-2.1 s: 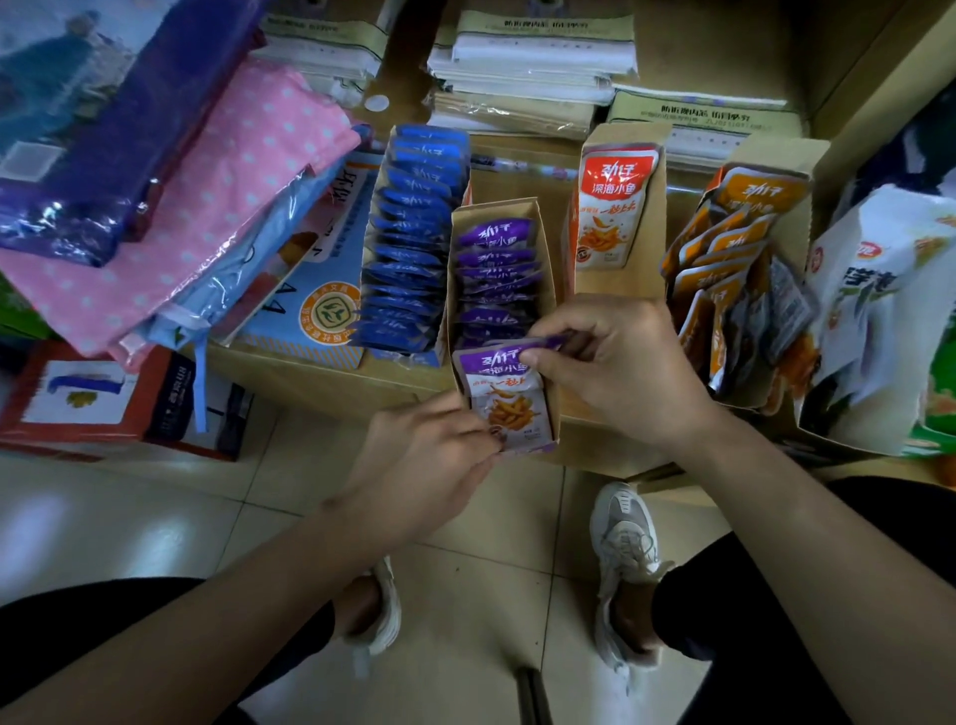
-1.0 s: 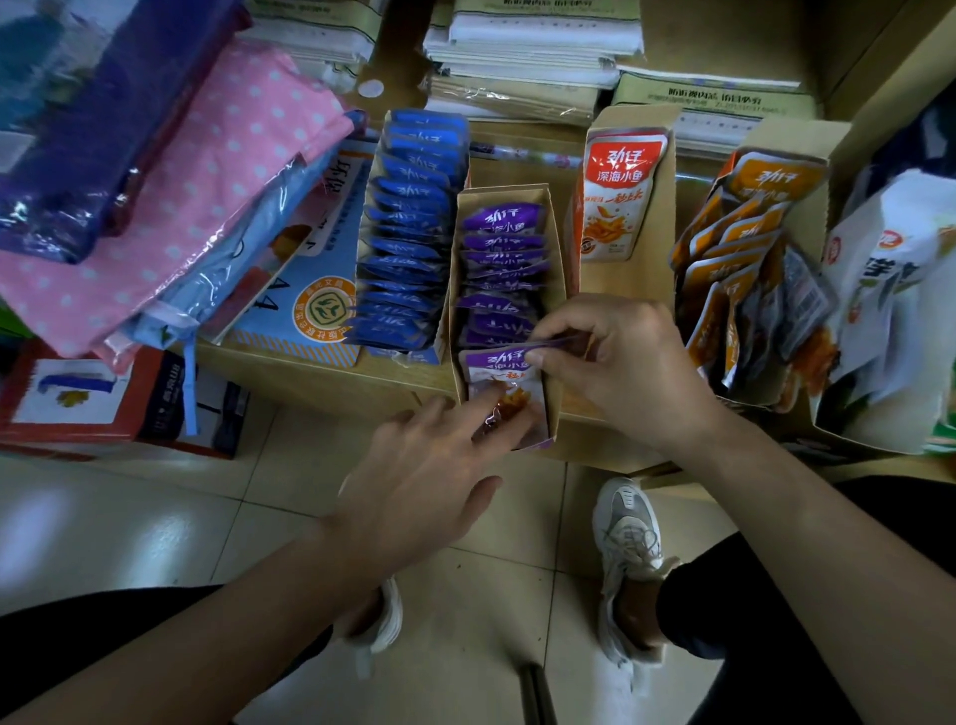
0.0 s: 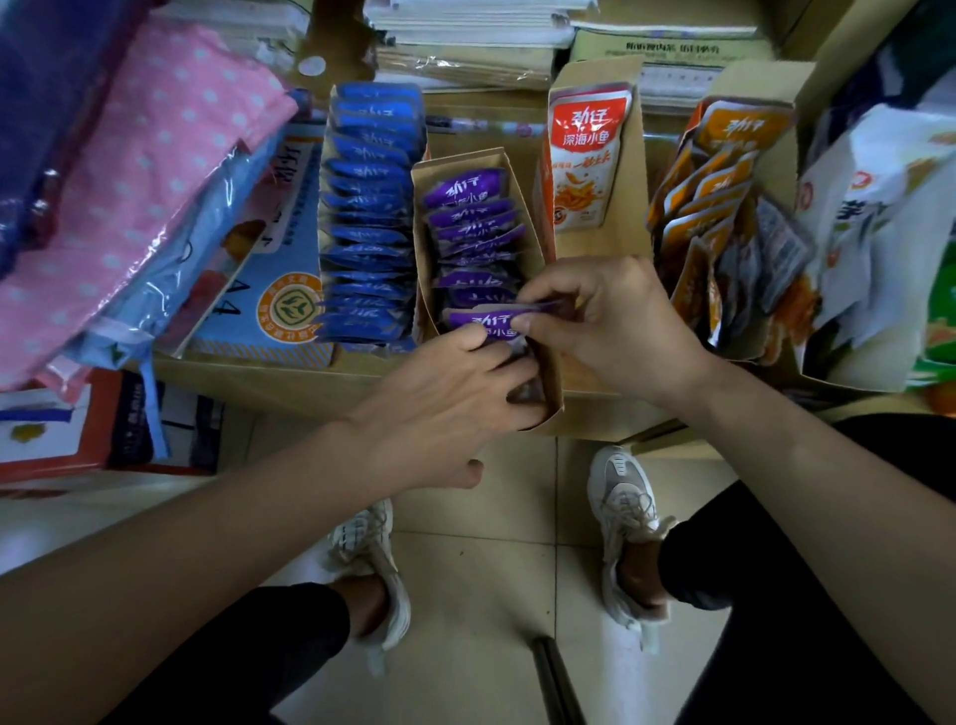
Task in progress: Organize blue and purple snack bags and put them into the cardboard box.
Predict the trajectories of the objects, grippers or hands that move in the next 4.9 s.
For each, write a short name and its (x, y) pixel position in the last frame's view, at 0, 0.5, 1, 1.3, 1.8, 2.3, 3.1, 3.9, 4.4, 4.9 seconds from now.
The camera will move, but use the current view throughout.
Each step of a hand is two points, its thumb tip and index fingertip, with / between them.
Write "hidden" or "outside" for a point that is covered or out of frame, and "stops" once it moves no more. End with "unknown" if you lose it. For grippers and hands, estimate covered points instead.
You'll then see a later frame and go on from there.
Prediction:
cardboard box of purple snack packets: (485, 292) (491, 282) (493, 283) (484, 270) (522, 321) (533, 307) (543, 364) (541, 356) (544, 366) (546, 372)
pair of purple and white snack packets: (497, 344) (501, 356) (504, 375) (499, 358) (550, 401) (559, 392) (579, 422) (570, 410) (580, 417) (579, 421)
bunch of purple snack packets: (475, 242) (475, 242) (493, 234) (471, 218) (516, 265) (543, 259) (548, 335) (546, 342) stops
left hand: (485, 460)/(529, 392) (484, 430)/(494, 408) (498, 338)/(471, 296) (498, 302)/(448, 291) (531, 309)/(542, 229) (556, 325)/(512, 169) (557, 355)/(519, 294) (555, 363)/(522, 299) stops
right hand: (518, 317)/(516, 304) (519, 319)/(517, 305) (525, 325)/(543, 284) (517, 440)/(505, 402) (565, 444)/(586, 454) (555, 453)/(573, 452) (534, 465)/(598, 387) (537, 440)/(582, 391) (582, 448)/(609, 387) (578, 427)/(600, 374)

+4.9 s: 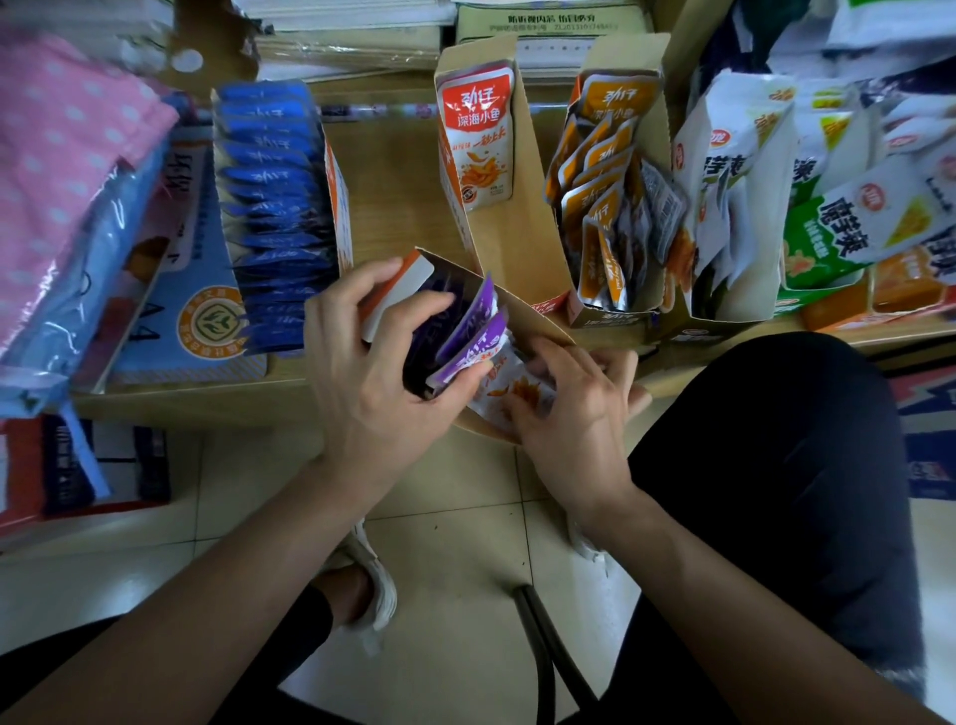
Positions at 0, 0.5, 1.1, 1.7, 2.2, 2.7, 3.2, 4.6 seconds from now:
cardboard box of purple snack packets: (471, 351) (474, 353) (460, 333) (455, 325) (422, 322) (400, 326) (396, 317) (393, 314)
pair of purple and white snack packets: (511, 389) (510, 392) (540, 392) (568, 313) (477, 328) (441, 314) (409, 346) (414, 419)
bunch of purple snack packets: (454, 332) (459, 334) (440, 307) (439, 286) (390, 261) (368, 247) (364, 257) (386, 286)
left hand: (482, 344)/(433, 291) (482, 337)/(436, 292) (459, 320)/(402, 266) (458, 315)/(434, 232) (395, 313)/(383, 268) (365, 322)/(378, 299) (386, 353)/(370, 330) (365, 321)/(350, 326)
right hand: (513, 394)/(526, 343) (516, 422)/(524, 362) (535, 392)/(555, 387) (603, 337)/(603, 328) (501, 362)/(522, 314) (443, 338)/(458, 301) (439, 387)/(434, 345) (457, 414)/(456, 390)

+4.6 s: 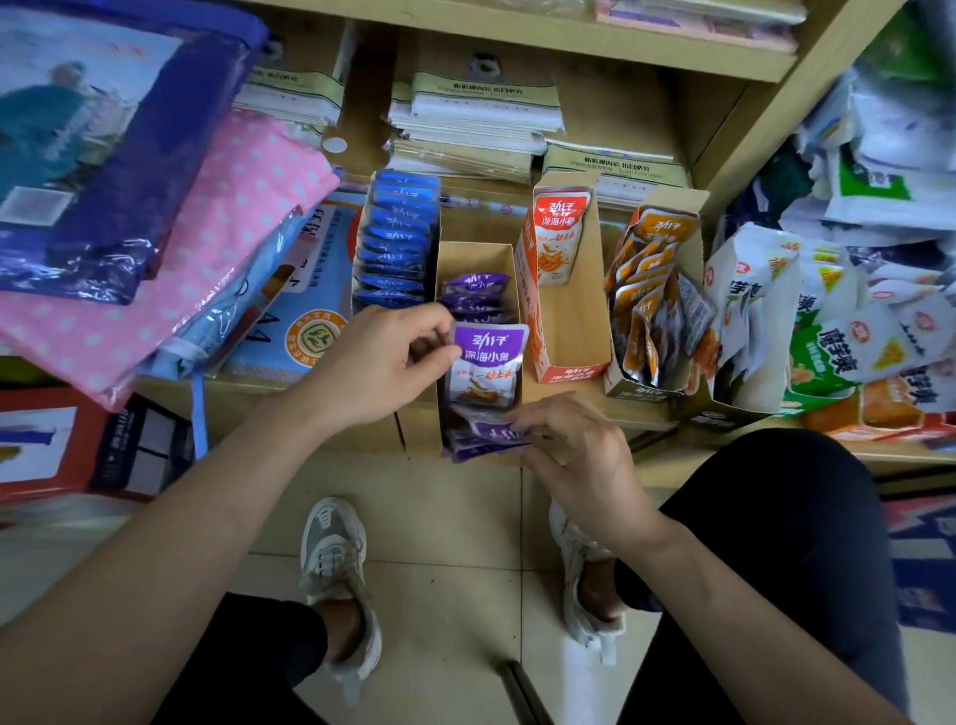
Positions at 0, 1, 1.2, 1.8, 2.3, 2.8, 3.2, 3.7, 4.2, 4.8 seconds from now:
cardboard box of purple snack packets: (481, 351) (483, 351) (485, 352) (487, 352) (488, 345) (488, 339) (487, 343) (487, 342) (488, 335) (491, 329)
pair of purple and white snack packets: (487, 435) (486, 441) (487, 445) (495, 451) (492, 432) (490, 396) (491, 412) stops
bunch of purple snack packets: (481, 329) (481, 318) (484, 319) (484, 313) (490, 311) (486, 302) (489, 337) (484, 331) (485, 307) (486, 302)
left hand: (459, 352)/(444, 355) (456, 330)/(462, 337) (476, 361)/(485, 337) (467, 340)/(479, 331) (476, 301)/(470, 298) (468, 332)/(472, 323) (481, 347)/(488, 337) (463, 346)/(478, 333) (469, 364)/(487, 317) (468, 300)/(471, 294)
right hand: (517, 441)/(517, 421) (513, 451)/(510, 432) (515, 448)/(512, 433) (526, 448)/(521, 434) (522, 423)/(511, 393) (506, 392)/(519, 333) (513, 409)/(516, 331) (525, 422)/(520, 388) (523, 413)/(509, 384) (530, 406)/(514, 378)

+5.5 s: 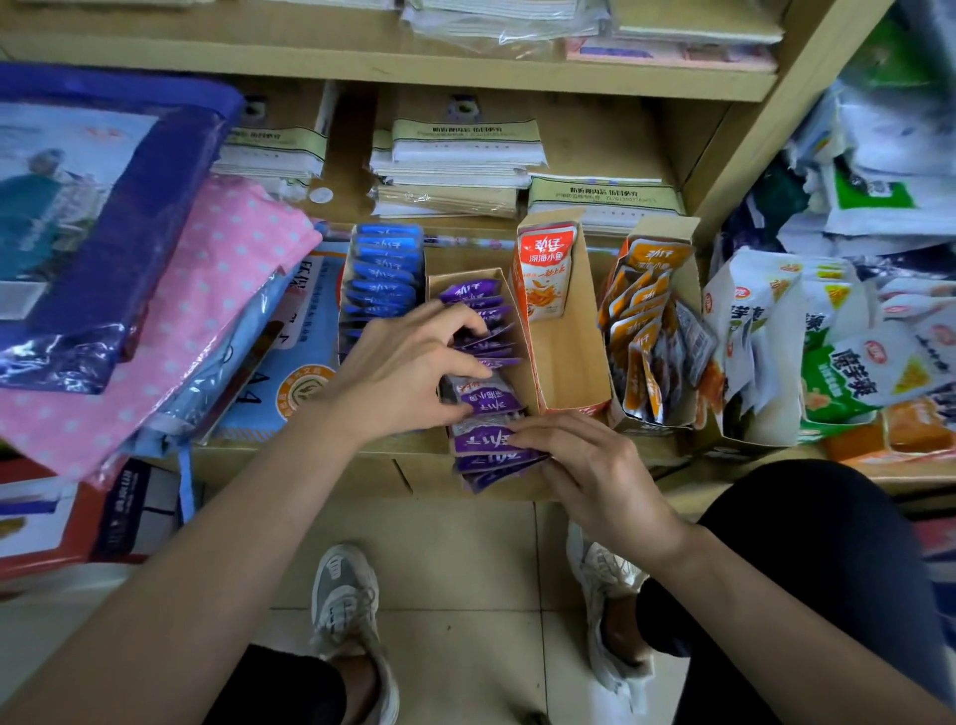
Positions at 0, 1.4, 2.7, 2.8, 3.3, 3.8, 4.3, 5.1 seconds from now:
cardboard box of purple snack packets: (484, 378) (484, 373) (483, 374) (483, 375) (486, 371) (483, 368) (479, 352) (483, 350)
pair of purple and white snack packets: (500, 471) (503, 458) (493, 454) (492, 456) (495, 463) (484, 476) (489, 432) (492, 429)
bunch of purple snack packets: (480, 356) (482, 358) (484, 381) (484, 381) (484, 362) (480, 351) (479, 334) (482, 333)
left hand: (471, 413)/(489, 373) (461, 345)/(461, 351) (468, 396)/(476, 398) (459, 381)/(467, 393) (472, 391)/(489, 348) (445, 318)/(478, 321) (452, 320)/(479, 304) (455, 316)/(493, 305)
right hand: (533, 455)/(514, 431) (531, 445)/(525, 407) (516, 444)/(521, 358) (518, 446)/(506, 385) (517, 462)/(499, 415) (484, 478)/(468, 394) (493, 447)/(481, 385) (500, 436)/(496, 377)

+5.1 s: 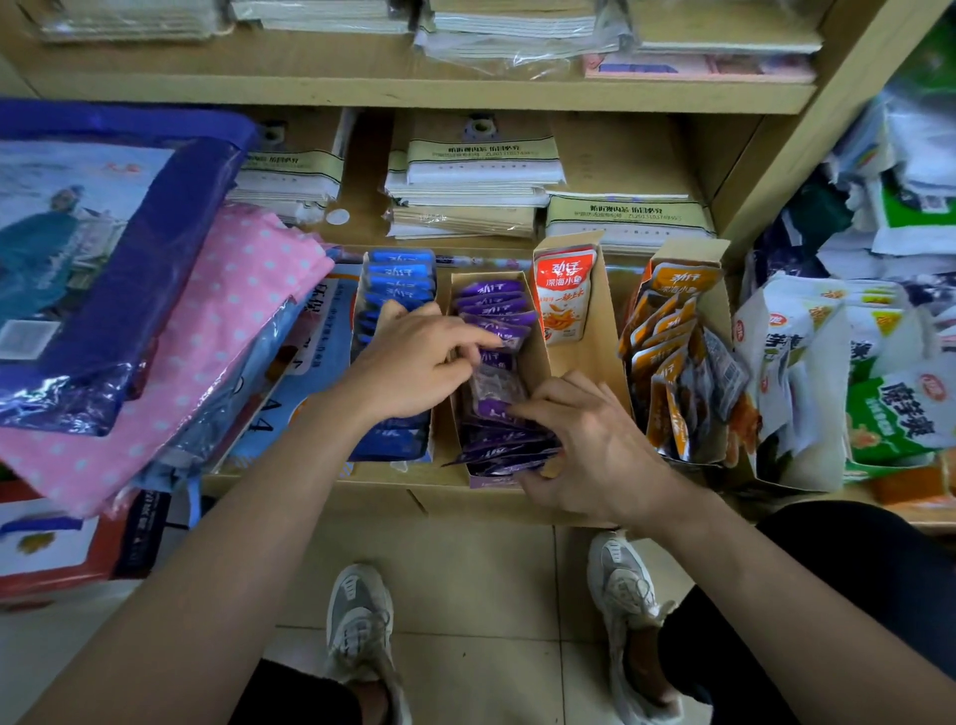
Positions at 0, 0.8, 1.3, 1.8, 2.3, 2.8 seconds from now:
bunch of purple snack packets: (496, 363) (498, 360) (498, 375) (504, 382) (504, 422) (516, 428)
left hand: (467, 345)/(508, 334) (493, 336)/(479, 259) (486, 352)/(472, 279) (503, 365)/(501, 328) (514, 415)/(514, 396) (528, 435)/(495, 407)
right hand: (513, 474)/(509, 410) (510, 480)/(506, 406) (511, 476)/(514, 404) (508, 476)/(530, 379) (510, 493)/(512, 378) (522, 495)/(517, 400)

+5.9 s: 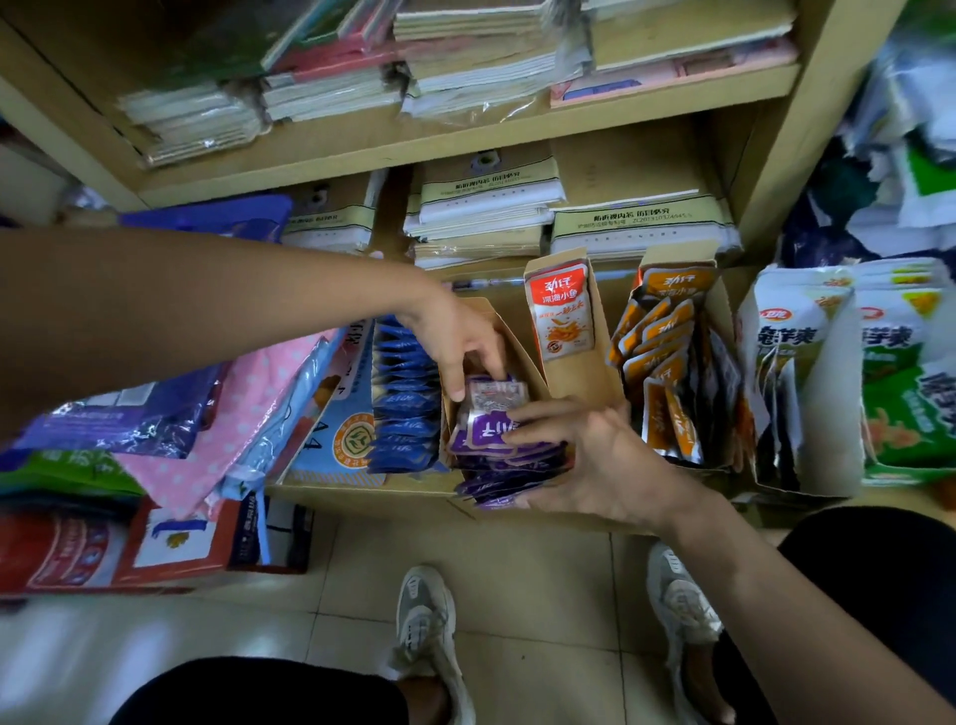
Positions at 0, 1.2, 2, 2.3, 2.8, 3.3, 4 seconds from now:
cardboard box of purple snack packets: (500, 401) (485, 398) (474, 371) (476, 365) (490, 369) (484, 358) (486, 354)
pair of purple and white snack packets: (508, 492) (496, 486) (485, 449) (484, 438) (490, 378) (485, 379) (490, 391)
bunch of purple snack packets: (500, 437) (491, 445) (475, 390) (477, 358) (477, 328) (472, 316) (472, 311)
left hand: (453, 402)/(490, 396) (471, 429)/(493, 391) (461, 332)/(471, 328) (464, 297)/(465, 289) (462, 296)/(473, 289) (468, 364)/(426, 308) (475, 377)/(440, 325)
right hand: (514, 499)/(502, 433) (507, 501)/(501, 411) (502, 450)/(497, 399) (501, 442)/(489, 401) (505, 362)/(497, 327) (493, 358)/(508, 278) (497, 378)/(500, 286)

